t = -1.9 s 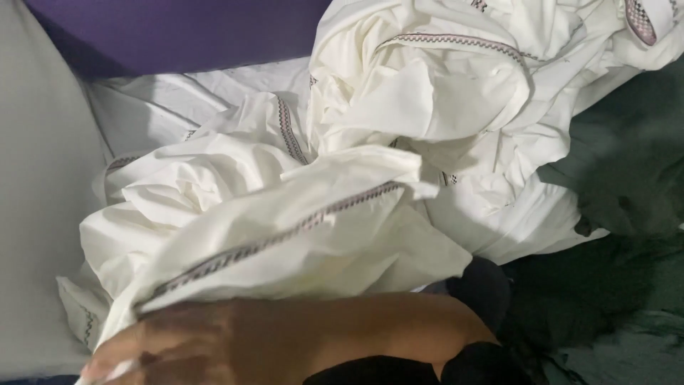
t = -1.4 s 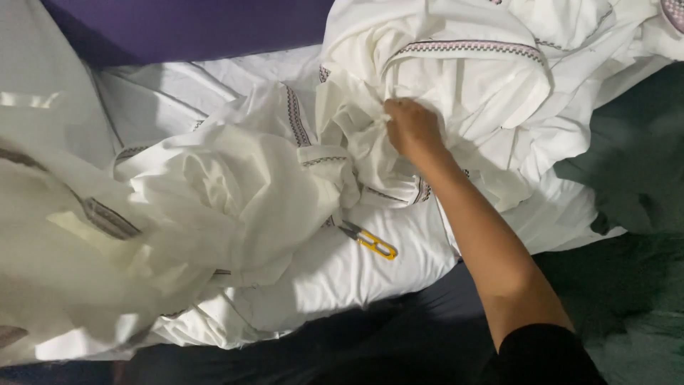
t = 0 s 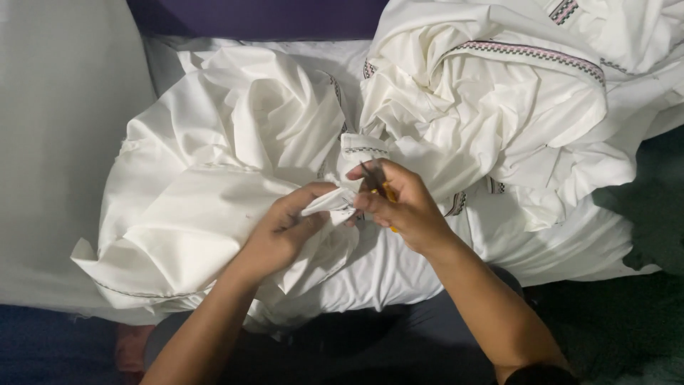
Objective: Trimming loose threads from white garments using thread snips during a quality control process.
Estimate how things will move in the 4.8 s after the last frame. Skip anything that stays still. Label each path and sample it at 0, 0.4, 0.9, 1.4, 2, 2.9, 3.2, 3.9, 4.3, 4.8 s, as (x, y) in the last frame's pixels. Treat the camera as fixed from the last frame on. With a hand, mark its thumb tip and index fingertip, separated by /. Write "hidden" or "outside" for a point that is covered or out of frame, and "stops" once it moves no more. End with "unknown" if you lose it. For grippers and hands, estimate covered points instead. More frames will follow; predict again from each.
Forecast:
white garment with patterned trim: (230, 187) (224, 181) (224, 175) (226, 162) (228, 163) stops
yellow thread snips: (383, 192) (367, 167) (344, 138) (337, 96) (336, 142) (366, 127) (360, 141) (364, 142) (360, 132) (352, 157)
left hand: (329, 213)/(345, 194) (340, 193)/(346, 194) (338, 176)/(342, 172) (338, 156)/(338, 155) (326, 156)/(329, 156) (325, 170)/(328, 173) (320, 176)/(321, 181) (341, 187)/(339, 180) (339, 195)/(342, 198) (332, 185)/(337, 189)
right hand: (357, 196)/(356, 176) (348, 182)/(353, 178) (376, 186)/(353, 180) (367, 178)/(358, 171) (359, 192)/(336, 207) (385, 185)/(365, 191) (348, 197)/(350, 185) (356, 192)/(352, 189) (354, 186)/(349, 182) (370, 206)/(353, 215)

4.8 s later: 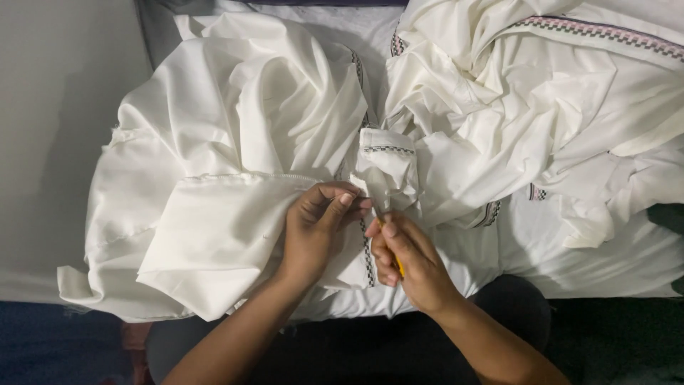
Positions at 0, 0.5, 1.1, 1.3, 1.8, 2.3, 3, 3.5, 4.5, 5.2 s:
yellow thread snips: (386, 230) (376, 226) (401, 208) (399, 173) (393, 138) (406, 149) (374, 183) (371, 186) (369, 188) (390, 159)
left hand: (348, 195)/(353, 199) (341, 191)/(345, 195) (333, 187)/(349, 204) (347, 182)/(342, 158) (364, 160)/(358, 146) (365, 163)/(362, 137) (342, 142)/(345, 135) (323, 133)/(329, 131) (330, 141)/(337, 144) (329, 137)/(336, 142)
right hand: (392, 224)/(370, 229) (380, 211)/(361, 229) (400, 198)/(383, 203) (384, 178)/(385, 174) (376, 141)/(374, 139) (379, 148)/(378, 146) (385, 167)/(354, 184) (378, 168)/(347, 189) (379, 166)/(347, 191) (376, 170)/(371, 161)

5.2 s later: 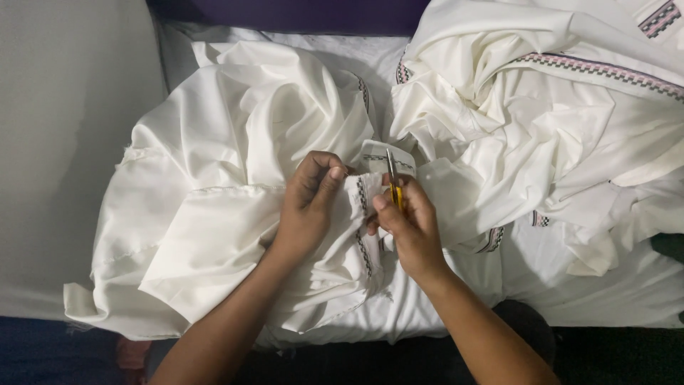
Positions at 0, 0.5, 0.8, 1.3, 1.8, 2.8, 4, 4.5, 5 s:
yellow thread snips: (394, 187) (403, 186) (404, 188) (414, 192) (417, 186) (390, 182) (368, 192) (374, 190) (397, 195)
left hand: (335, 164)/(343, 169) (369, 195)/(351, 162) (348, 172)/(349, 169) (373, 197)/(372, 188) (361, 190)/(351, 169) (367, 185)/(359, 173) (358, 179)/(355, 171) (361, 180)/(359, 173) (395, 251)/(391, 237)
right hand: (381, 197)/(376, 188) (382, 191)/(385, 205) (381, 192)/(384, 203) (386, 197)/(389, 188) (394, 195)/(392, 189) (392, 194)/(383, 171) (370, 203)/(370, 182) (376, 201)/(376, 183) (377, 205)/(383, 199)

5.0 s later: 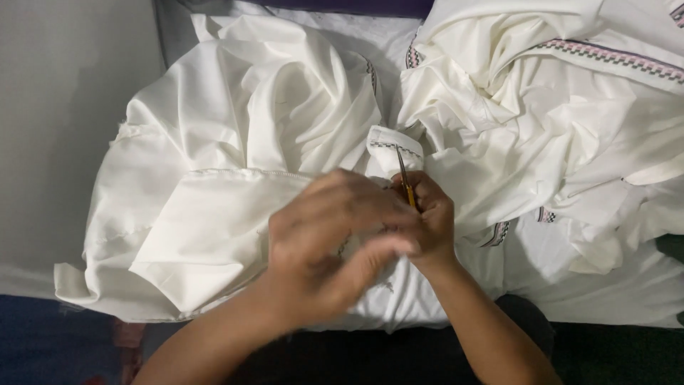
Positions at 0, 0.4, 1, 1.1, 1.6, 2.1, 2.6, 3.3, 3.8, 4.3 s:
yellow thread snips: (407, 185) (411, 184) (414, 182) (416, 181) (404, 187) (397, 202) (369, 193) (369, 194) (373, 200) (365, 201)
left hand: (416, 247)/(411, 231) (524, 216)/(507, 242) (522, 190)/(502, 204) (580, 185)/(543, 178) (369, 203)/(365, 187) (359, 195)/(357, 175) (332, 181)/(332, 161) (336, 181)/(333, 164) (328, 177)/(324, 165) (329, 179)/(325, 167)
right hand: (387, 195)/(393, 190) (392, 188)/(393, 187) (378, 197)/(382, 198) (378, 198)/(382, 201) (389, 189)/(391, 190) (377, 193)/(380, 191) (367, 202)/(372, 190) (366, 202)/(369, 195) (377, 207)/(367, 213) (376, 199)/(366, 217)

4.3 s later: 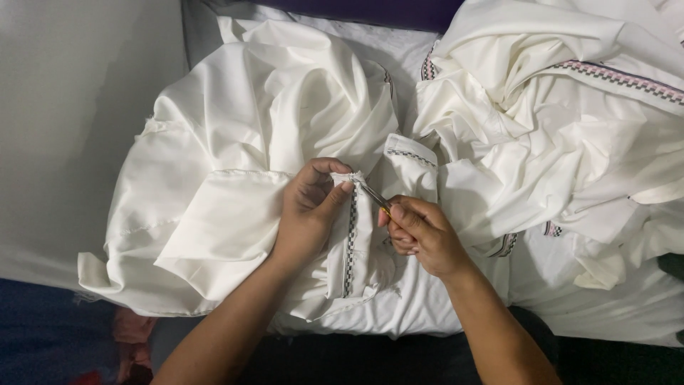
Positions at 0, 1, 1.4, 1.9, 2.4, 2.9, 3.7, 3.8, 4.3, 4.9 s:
yellow thread snips: (383, 205) (383, 211) (396, 199) (410, 204) (411, 206) (403, 207) (383, 221) (381, 220) (379, 220) (386, 216)
left hand: (351, 182)/(347, 170) (356, 185)/(353, 172) (353, 186)/(352, 174) (380, 207)/(379, 191) (375, 201)/(376, 187) (371, 197)/(376, 189) (355, 183)/(358, 184) (354, 181)/(356, 182) (355, 183)/(355, 186) (363, 196)/(353, 183)
right hand: (394, 203)/(383, 221) (390, 202)/(379, 226) (402, 198)/(387, 210) (391, 202)/(391, 200) (393, 207)/(389, 215) (381, 209)/(382, 203) (392, 208)/(367, 225) (390, 207)/(365, 227) (387, 204)/(363, 229) (393, 203)/(371, 224)

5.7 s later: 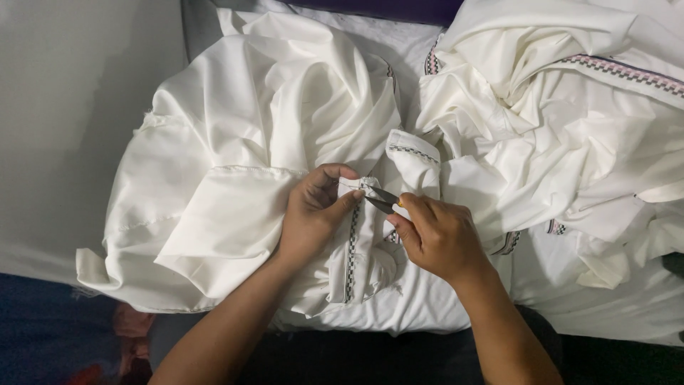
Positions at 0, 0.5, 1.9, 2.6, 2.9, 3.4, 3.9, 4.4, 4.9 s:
right hand: (387, 217)/(397, 197) (391, 215)/(400, 197) (400, 211)/(405, 198) (397, 210)/(406, 195) (390, 212)/(401, 195) (396, 208)/(403, 194) (396, 208)/(406, 192) (390, 210)/(399, 193) (390, 211)/(398, 194)

